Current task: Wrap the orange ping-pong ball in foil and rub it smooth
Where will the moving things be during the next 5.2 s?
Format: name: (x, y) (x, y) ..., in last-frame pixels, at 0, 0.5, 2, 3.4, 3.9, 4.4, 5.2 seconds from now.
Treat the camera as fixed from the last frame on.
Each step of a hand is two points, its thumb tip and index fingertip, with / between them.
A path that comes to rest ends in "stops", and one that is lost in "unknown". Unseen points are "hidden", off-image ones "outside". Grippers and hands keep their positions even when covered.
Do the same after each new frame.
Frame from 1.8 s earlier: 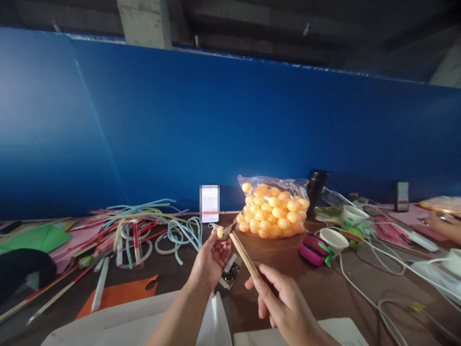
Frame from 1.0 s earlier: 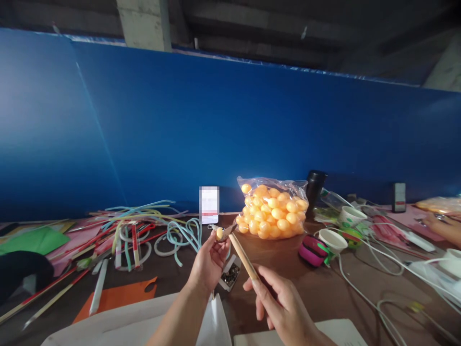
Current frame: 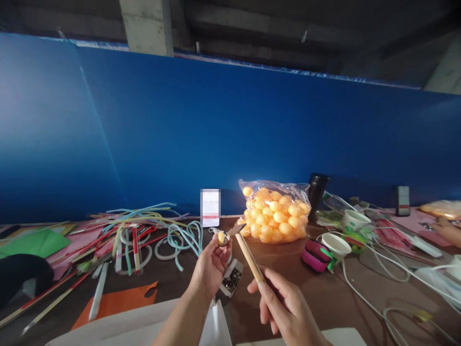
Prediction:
small wooden-handled hammer: (251, 260) (247, 263) (258, 258) (244, 267) (246, 265) stops
right hand: (257, 279)/(251, 285) (256, 279)/(250, 286) (266, 280)/(257, 285) (255, 287)/(245, 276) unknown

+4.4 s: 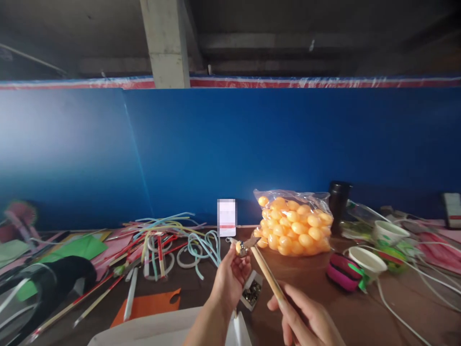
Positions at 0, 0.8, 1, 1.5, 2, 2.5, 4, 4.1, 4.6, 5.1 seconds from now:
left hand: (236, 245)/(241, 248) (238, 247)/(241, 247) (237, 247)/(239, 245) (237, 247)/(240, 245) (236, 247)/(238, 241) (234, 247)/(237, 237) (250, 252)/(240, 236) (250, 253)/(240, 236) (250, 256)/(240, 239) (251, 256)/(243, 241)
right hand: (278, 296)/(269, 296) (280, 297)/(268, 289) (280, 298)/(268, 286) (279, 296)/(267, 287) (279, 295)/(269, 288) (282, 296)/(271, 296) (281, 296)/(269, 288) stops

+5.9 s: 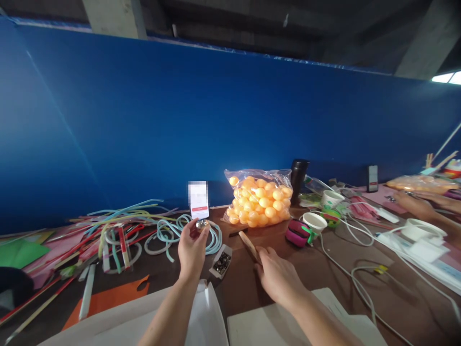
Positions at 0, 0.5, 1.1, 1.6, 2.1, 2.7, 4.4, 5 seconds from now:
orange ping-pong ball partly covered in silver: (202, 225) (202, 225) (203, 226) (205, 225) (206, 226) (206, 227) (216, 226) (218, 226)
small wooden-handled hammer: (251, 247) (244, 238) (244, 238) (244, 238) (244, 238) (244, 238) hidden hidden
left hand: (208, 224)/(198, 218) (210, 225)/(201, 220) (211, 225)/(202, 220) (211, 226)/(202, 220) (211, 225)/(203, 220) (211, 225)/(204, 221) (213, 228)/(212, 219) (217, 230)/(215, 219)
right hand: (259, 264)/(256, 254) (238, 255)/(234, 259) (231, 247)/(224, 250) (230, 251)/(224, 254) (227, 252)/(223, 255) (228, 251)/(226, 256) (234, 222)/(234, 231) (228, 232)/(229, 231)

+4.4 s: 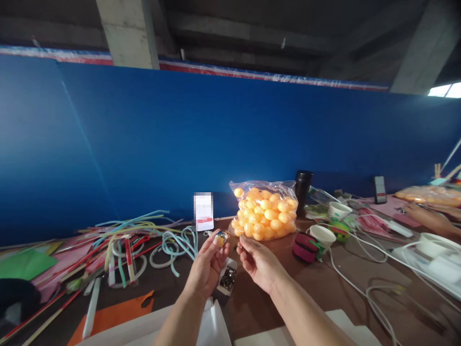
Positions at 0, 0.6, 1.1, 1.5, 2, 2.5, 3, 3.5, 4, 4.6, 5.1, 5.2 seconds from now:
left hand: (219, 241)/(217, 231) (223, 243)/(221, 231) (225, 244)/(224, 233) (227, 245)/(226, 234) (227, 246)/(225, 233) (228, 246)/(225, 232) (227, 246)/(225, 233) (225, 245)/(222, 233) (218, 243)/(219, 236) (216, 243)/(219, 233) (222, 246)/(221, 232) (223, 247)/(221, 232)
right hand: (240, 235)/(240, 244) (235, 245)/(235, 244) (236, 244)/(235, 240) (236, 244)/(237, 241) (236, 243)/(236, 242) (236, 242)/(236, 243) (236, 242)/(236, 245) (234, 243)/(234, 246) (230, 248)/(231, 252) (230, 248)/(231, 252) (232, 246)/(233, 250) (233, 245)/(233, 249)

